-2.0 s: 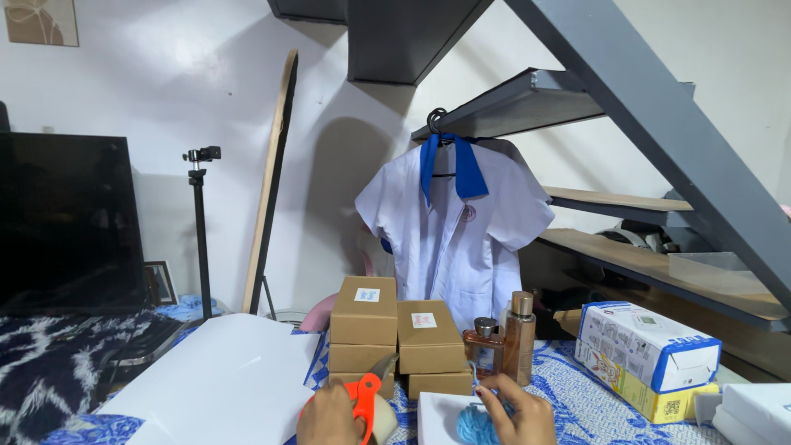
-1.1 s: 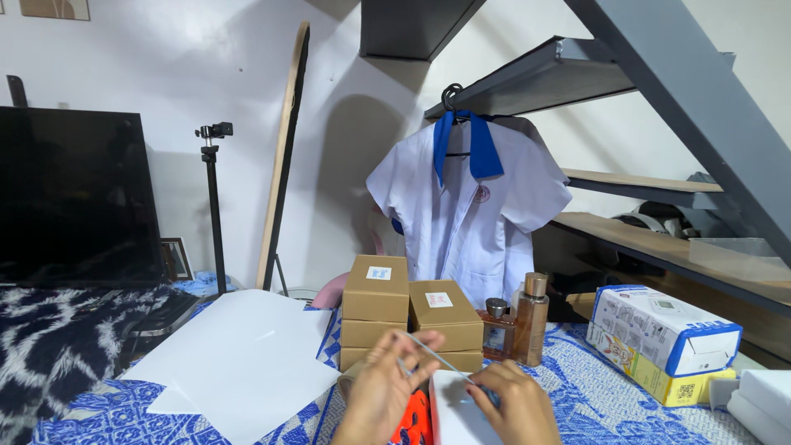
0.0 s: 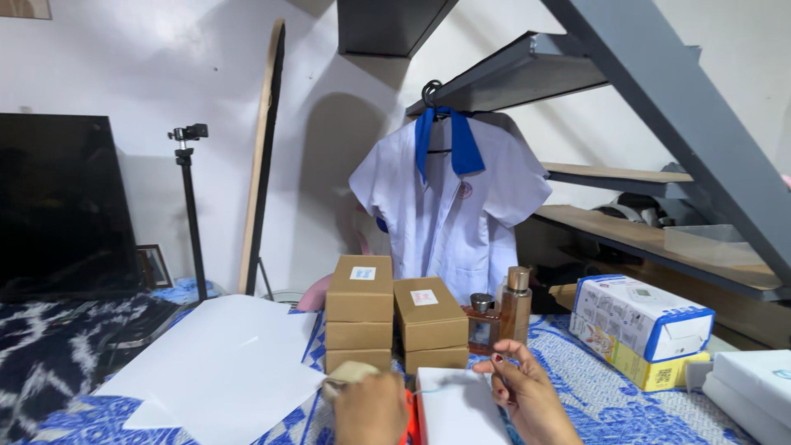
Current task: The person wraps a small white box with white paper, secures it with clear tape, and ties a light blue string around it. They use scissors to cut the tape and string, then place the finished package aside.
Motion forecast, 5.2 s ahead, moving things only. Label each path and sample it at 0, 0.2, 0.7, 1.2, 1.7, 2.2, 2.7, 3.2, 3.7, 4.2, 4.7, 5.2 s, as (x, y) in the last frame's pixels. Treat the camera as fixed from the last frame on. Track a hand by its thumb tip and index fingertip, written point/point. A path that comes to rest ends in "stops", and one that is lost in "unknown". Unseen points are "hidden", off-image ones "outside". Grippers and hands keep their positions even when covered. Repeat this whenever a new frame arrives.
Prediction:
orange-handled scissors: (409, 417) (406, 418) (410, 380) (428, 380) (449, 383) (436, 379) (434, 375) (429, 337) (363, 373) (367, 404) (353, 417) (353, 417)
roll of clear tape: (351, 378) (349, 379) (344, 380) (344, 380) (344, 380) (344, 380) (344, 380) (344, 380) (337, 374) (332, 370) (330, 377) (330, 377)
bundle of light blue yarn: (512, 429) (514, 426) (512, 427) (511, 428) (513, 432) (519, 426) (520, 430) (649, 441) stops
short piece of light blue string: hidden hidden hidden hidden hidden hidden hidden hidden hidden (482, 379) (476, 376) (456, 374)
left hand: (392, 397)/(392, 391) (391, 412)/(384, 392) (382, 408)/(397, 363) (398, 407)/(420, 359) (422, 397)/(438, 360) (412, 414)/(421, 351) (412, 409)/(422, 337) (414, 381)/(400, 313) (357, 383)/(344, 351) (362, 391)/(358, 390) (456, 410)/(451, 390) (444, 390)/(446, 392)
right hand: (496, 359)/(490, 349) (505, 376)/(483, 353) (504, 391)/(488, 341) (505, 393)/(483, 344) (500, 387)/(477, 363) (495, 367)/(480, 373) (485, 369)/(477, 378) (478, 394)/(469, 393) (522, 362)/(517, 338) (487, 371)/(477, 370) (484, 370)/(469, 371) (477, 363)/(466, 366)

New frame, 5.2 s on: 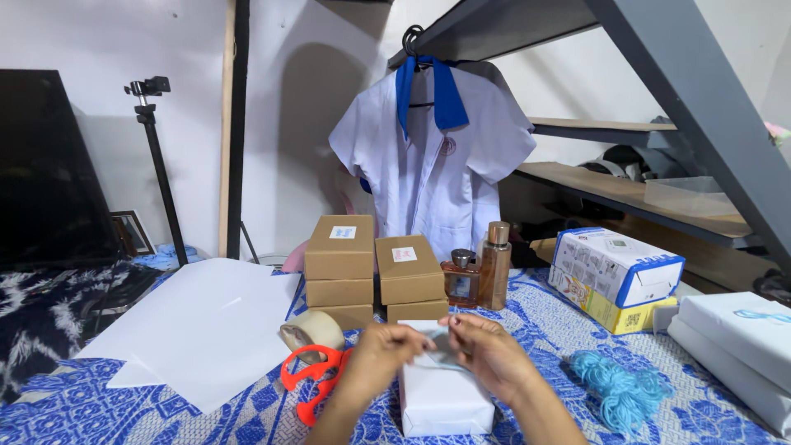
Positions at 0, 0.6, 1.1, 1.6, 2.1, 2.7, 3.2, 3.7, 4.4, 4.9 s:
short piece of light blue string: (435, 331) (419, 330) (423, 358) (435, 344) (432, 354) (440, 358) (436, 357) (436, 350) (440, 349) (447, 350)
left hand: (423, 347)/(425, 348) (380, 314)/(388, 314) (400, 333)/(406, 324) (421, 345)/(423, 340) (422, 355)/(418, 351) (417, 345)/(418, 339) (420, 351)/(416, 352) (423, 355)/(422, 352) (433, 358)/(430, 352) (430, 353)/(430, 350)
right hand: (455, 319)/(444, 323) (447, 329)/(436, 331) (450, 353)/(450, 350) (452, 347)/(448, 337) (445, 365)/(436, 347) (464, 358)/(448, 339) (453, 353)/(443, 343) (446, 352)/(447, 347) (451, 357)/(445, 349) (459, 357)/(450, 338)

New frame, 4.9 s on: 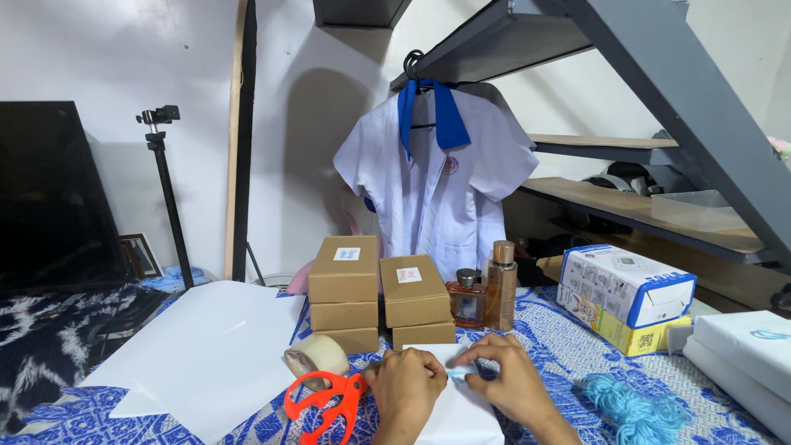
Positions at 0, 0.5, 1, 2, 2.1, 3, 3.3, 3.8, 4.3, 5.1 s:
roll of clear tape: (315, 361) (315, 361) (315, 361) (315, 361) (315, 361) (333, 357) (328, 359) (415, 326) (446, 307) (443, 334)
short piece of light blue string: (456, 373) (448, 372) (455, 376) (437, 375) (436, 376) (447, 375) (442, 376) (436, 378) stops
left hand: (439, 377)/(439, 374) (438, 377)/(439, 368) (439, 372)/(442, 377) (420, 368)/(429, 364) (413, 369)/(424, 367) (314, 353)/(312, 348) (311, 354)/(308, 337) (387, 316)/(393, 313) (438, 342)/(421, 300) (441, 341)/(411, 304)
right hand: (469, 381)/(459, 361) (459, 376)/(458, 369) (469, 380)/(467, 370) (457, 375)/(455, 368) (457, 377)/(455, 368) (470, 360)/(461, 351) (466, 363)/(455, 352) (446, 349)/(445, 322) (480, 334)/(471, 327) (444, 361)/(460, 318)

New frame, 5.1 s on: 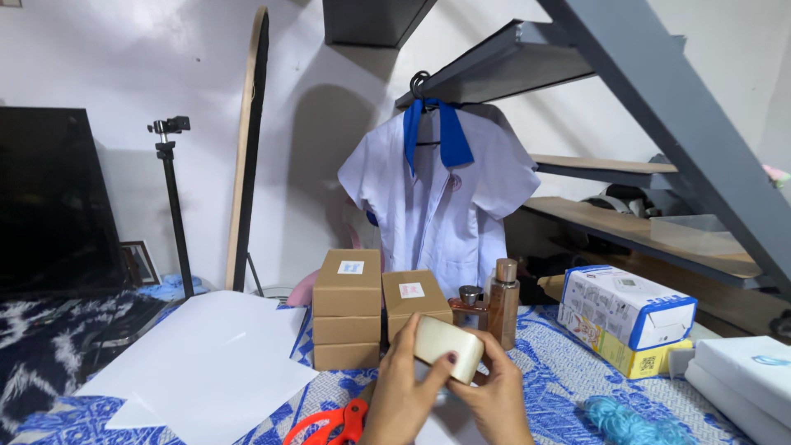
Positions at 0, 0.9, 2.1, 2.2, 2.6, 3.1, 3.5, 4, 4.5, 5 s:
roll of clear tape: (447, 349) (437, 359) (436, 354) (433, 361) (429, 356) (434, 360) (445, 356) (452, 370) (440, 359) (439, 366)
left hand: (444, 356)/(414, 317) (419, 349)/(418, 333) (446, 377)/(426, 317) (440, 370)/(425, 322) (418, 345)/(394, 312) (456, 374)/(445, 336) (435, 359)/(437, 348) (437, 374)/(447, 354) (426, 366)/(437, 353) (430, 365)/(438, 349)
right hand: (446, 376)/(462, 333) (445, 387)/(461, 333) (469, 346)/(441, 342) (469, 347)/(444, 342) (459, 353)/(446, 341) (468, 357)/(466, 355) (478, 348)/(474, 331) (485, 350)/(470, 354) (457, 368)/(451, 371) (466, 363)/(453, 365)

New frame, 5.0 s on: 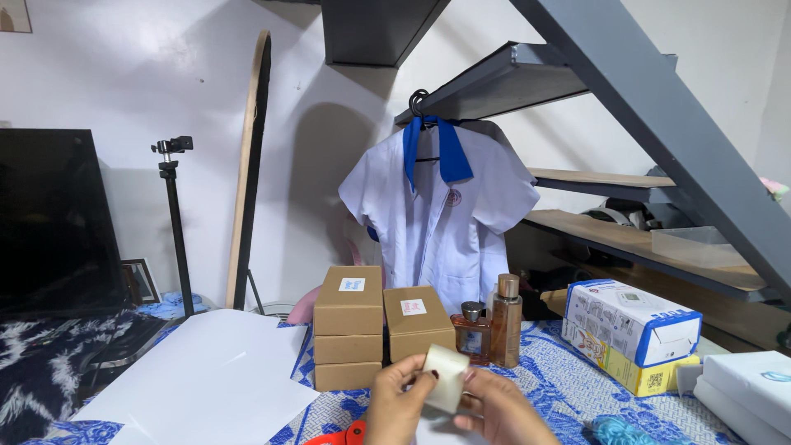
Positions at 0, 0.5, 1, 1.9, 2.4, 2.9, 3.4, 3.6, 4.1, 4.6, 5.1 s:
left hand: (433, 378)/(441, 360) (436, 382)/(441, 358) (437, 378)/(440, 361) (433, 384)/(436, 365) (433, 383)/(435, 373) (435, 385)/(434, 374) (462, 406)/(455, 367) (441, 380)/(432, 365) (444, 373)/(423, 364) (449, 376)/(430, 364) (450, 382)/(444, 357)
right hand: (470, 375)/(457, 377) (482, 367)/(469, 367) (458, 387)/(450, 380) (483, 364)/(466, 371) (463, 376)/(451, 375) (464, 378)/(450, 370) (482, 365)/(466, 365) (460, 379)/(442, 374) (429, 410)/(427, 392) (441, 393)/(433, 371) (448, 400)/(447, 393)

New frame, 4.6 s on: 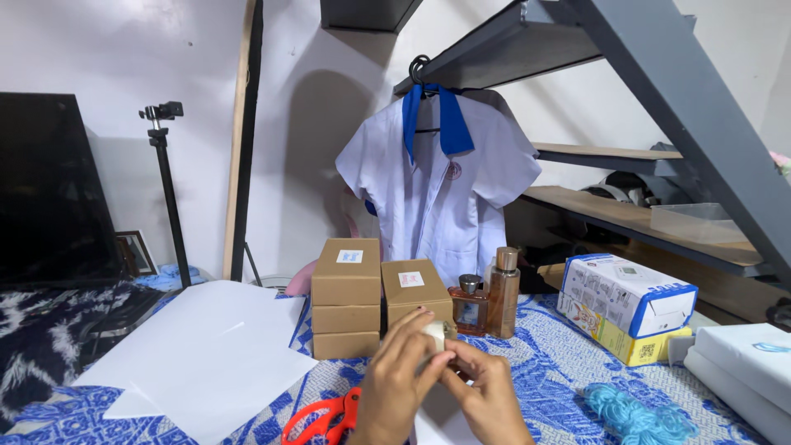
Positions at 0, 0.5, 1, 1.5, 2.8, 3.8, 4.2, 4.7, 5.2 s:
roll of clear tape: (436, 344) (445, 353) (449, 351) (449, 352) (454, 339) (452, 338) (438, 344) (461, 355) (470, 385)
left hand: (448, 352)/(429, 340) (448, 359)/(443, 334) (449, 358)/(441, 339) (447, 361)/(443, 329) (440, 372)/(440, 322) (442, 368)/(445, 337) (433, 367)/(431, 323) (457, 383)/(453, 339) (463, 391)/(467, 366)
right hand: (438, 369)/(431, 348) (446, 377)/(445, 369) (453, 373)/(447, 362) (448, 369)/(444, 358) (454, 359)/(456, 339) (458, 361)/(460, 341) (450, 368)/(452, 347) (475, 353)/(470, 357) (486, 347)/(474, 361)

